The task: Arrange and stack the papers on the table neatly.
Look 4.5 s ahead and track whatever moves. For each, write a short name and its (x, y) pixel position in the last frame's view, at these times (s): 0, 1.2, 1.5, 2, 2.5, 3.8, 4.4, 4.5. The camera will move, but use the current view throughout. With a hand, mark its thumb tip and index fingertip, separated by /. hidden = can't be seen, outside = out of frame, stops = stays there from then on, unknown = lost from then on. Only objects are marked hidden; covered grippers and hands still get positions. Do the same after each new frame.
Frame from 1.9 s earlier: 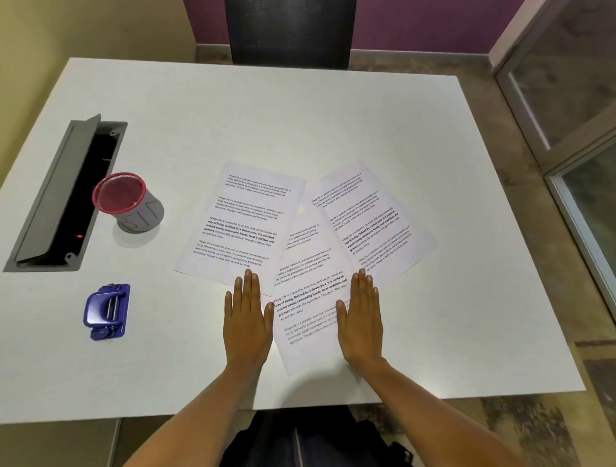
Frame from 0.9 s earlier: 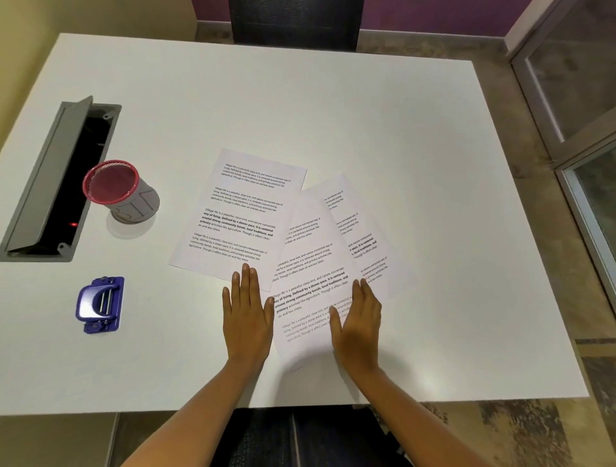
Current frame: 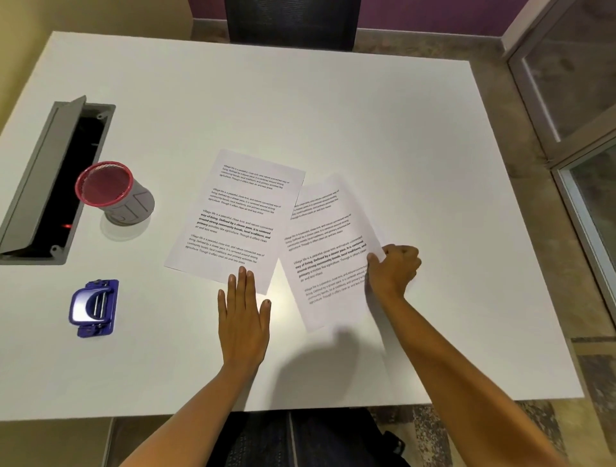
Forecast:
printed paper sheet: (237, 219) (244, 220) (250, 227) (294, 250) (321, 252) (311, 233) (307, 268) (307, 272)
printed paper sheet: (325, 252) (323, 252) (325, 254) (350, 257) hidden hidden hidden hidden
left hand: (263, 299)/(245, 276) (211, 256)/(178, 239) (208, 257)/(186, 250) (262, 294)/(251, 285) (292, 308)/(270, 271) (261, 241)/(252, 229) (260, 271)/(261, 264) (260, 271)/(261, 261)
right hand: (373, 257)/(383, 254) (366, 277)/(374, 269) (367, 279)/(378, 268) (363, 285)/(384, 263) (357, 274)/(384, 262) (373, 263)/(371, 250) (363, 278)/(359, 262) (361, 277)/(355, 261)

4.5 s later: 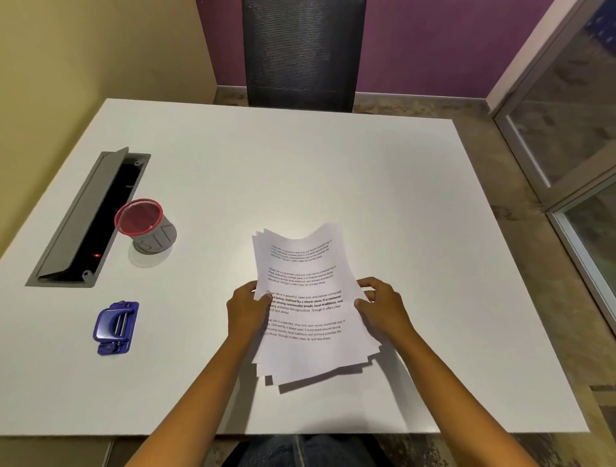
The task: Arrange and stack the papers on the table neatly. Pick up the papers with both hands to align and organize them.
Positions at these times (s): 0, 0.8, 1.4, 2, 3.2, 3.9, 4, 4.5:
printed paper sheet: (310, 297) (313, 255) (318, 263) (319, 268) (290, 222) (308, 215) stops
left hand: (267, 295)/(268, 286) (257, 242)/(251, 241) (259, 258)/(264, 258) (260, 272)/(266, 273) (240, 246)/(247, 235) (217, 211)/(225, 205) (234, 213)/(237, 204) (242, 218)/(246, 209)
right hand: (359, 301)/(353, 287) (356, 262)/(373, 243) (366, 273)/(369, 263) (364, 281)/(368, 272) (361, 271)/(379, 262) (378, 226)/(374, 219) (378, 222)/(375, 214) (367, 229)/(372, 218)

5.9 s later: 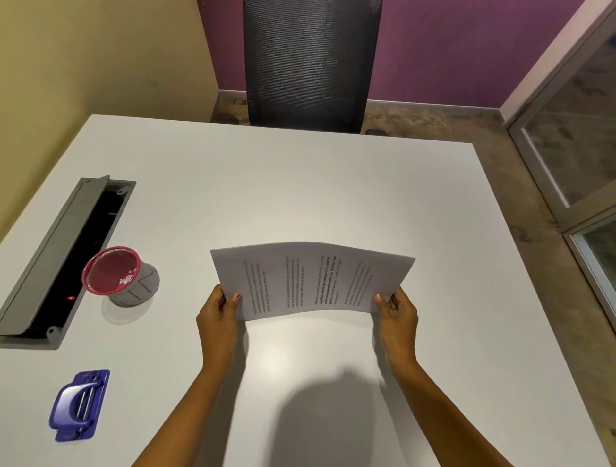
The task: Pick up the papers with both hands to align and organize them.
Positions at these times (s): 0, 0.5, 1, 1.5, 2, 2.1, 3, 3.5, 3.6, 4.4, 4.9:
printed paper sheet: (311, 279) (313, 276) (312, 279) (296, 241) (321, 238) (323, 243) (316, 256) (319, 271) (320, 270) (322, 281) (321, 280)
left hand: (235, 293)/(240, 284) (237, 297)/(242, 284) (236, 301)/(244, 290) (239, 303)/(234, 285) (248, 305)/(246, 288) (228, 297)/(229, 283) (259, 271)/(259, 257) (263, 283)/(267, 275) (263, 284)/(267, 278) (263, 303)/(266, 295) (258, 299)/(263, 295)
right hand: (377, 295)/(380, 280) (378, 295)/(380, 281) (377, 298)/(379, 287) (359, 303)/(364, 291) (354, 278)/(352, 272) (362, 277)/(360, 270) (365, 274)/(371, 266) (360, 293)/(364, 281) (362, 293)/(366, 279) (365, 305)/(366, 297) (368, 308)/(370, 302)

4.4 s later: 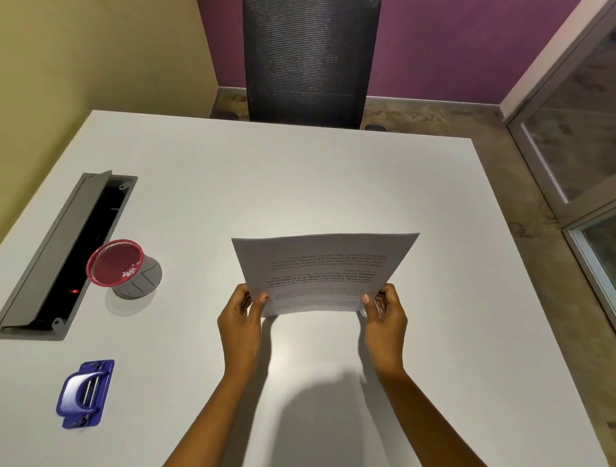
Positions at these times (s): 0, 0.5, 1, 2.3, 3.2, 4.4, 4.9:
printed paper sheet: (321, 272) (321, 272) (283, 232) (313, 284) (309, 295) (266, 297) (273, 340)
left hand: (264, 293)/(267, 285) (259, 290)/(264, 285) (247, 283)/(246, 274) (239, 297)/(239, 285) (232, 314)/(233, 303) (232, 372)/(231, 370) (159, 400)/(152, 389)
right hand: (364, 296)/(365, 288) (367, 299)/(368, 292) (329, 313)/(341, 291) (380, 298)/(383, 286) (378, 311)/(377, 307) (300, 349)/(301, 356) (320, 359)/(325, 369)

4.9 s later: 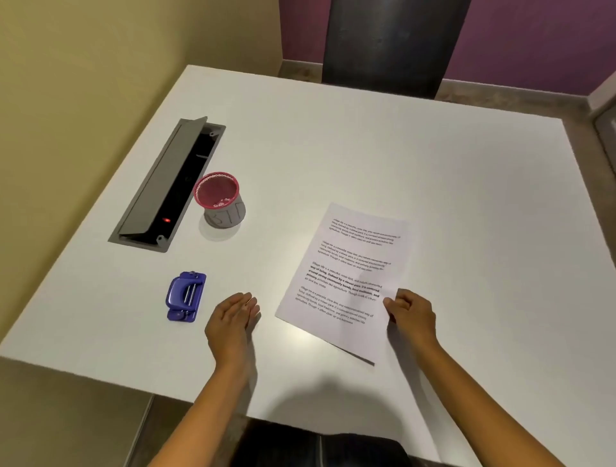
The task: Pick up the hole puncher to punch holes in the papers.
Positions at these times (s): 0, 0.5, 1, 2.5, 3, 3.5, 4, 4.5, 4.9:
printed paper sheet: (345, 279) (356, 279) (357, 280) (358, 282) (355, 282) (345, 280) (340, 287) stops
blue hole puncher: (185, 296) (185, 296) (190, 297) (290, 279) stops
left hand: (249, 309)/(244, 298) (175, 299)/(173, 292) (185, 294)/(184, 294) (283, 269)/(280, 273) (286, 271)/(282, 275) stops
right hand: (387, 303)/(393, 310) (401, 299)/(399, 299) (396, 300)/(395, 295) (401, 306)/(399, 305) (398, 307)/(394, 304) (387, 304)/(384, 300) (383, 311)/(380, 306) stops

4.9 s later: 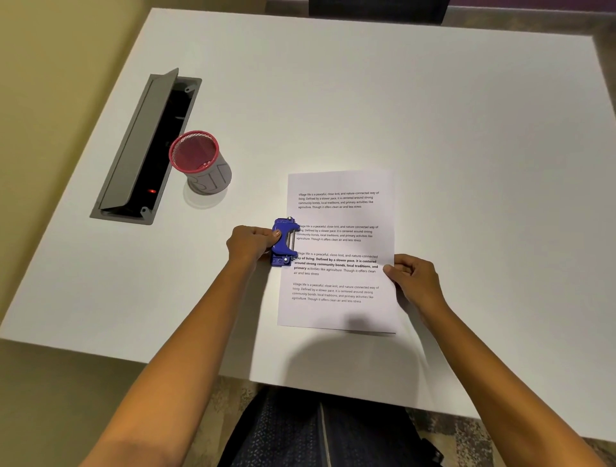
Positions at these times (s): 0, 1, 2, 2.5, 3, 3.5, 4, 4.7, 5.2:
printed paper sheet: (339, 248) (338, 248) (338, 249) (338, 249) (339, 250) (338, 250) (338, 250) (351, 252) (378, 253)
blue hole puncher: (284, 242) (285, 242) (284, 242) (284, 242) (283, 241) (284, 243) (285, 241) (282, 242) (286, 228)
left hand: (281, 235)/(274, 237) (277, 236)/(274, 240) (278, 241)/(267, 240) (276, 243)/(268, 241) (275, 243)/(274, 242) (278, 242)/(273, 239) (279, 236)/(275, 238) (270, 231)/(270, 227) (294, 241)/(297, 235)
right hand: (385, 269)/(383, 266) (387, 269)/(384, 268) (386, 267)/(383, 263) (384, 266)/(382, 262) (386, 266)/(383, 263) (385, 267)/(382, 264) (386, 269)/(383, 264) (398, 273)/(395, 269) (427, 281)/(424, 275)

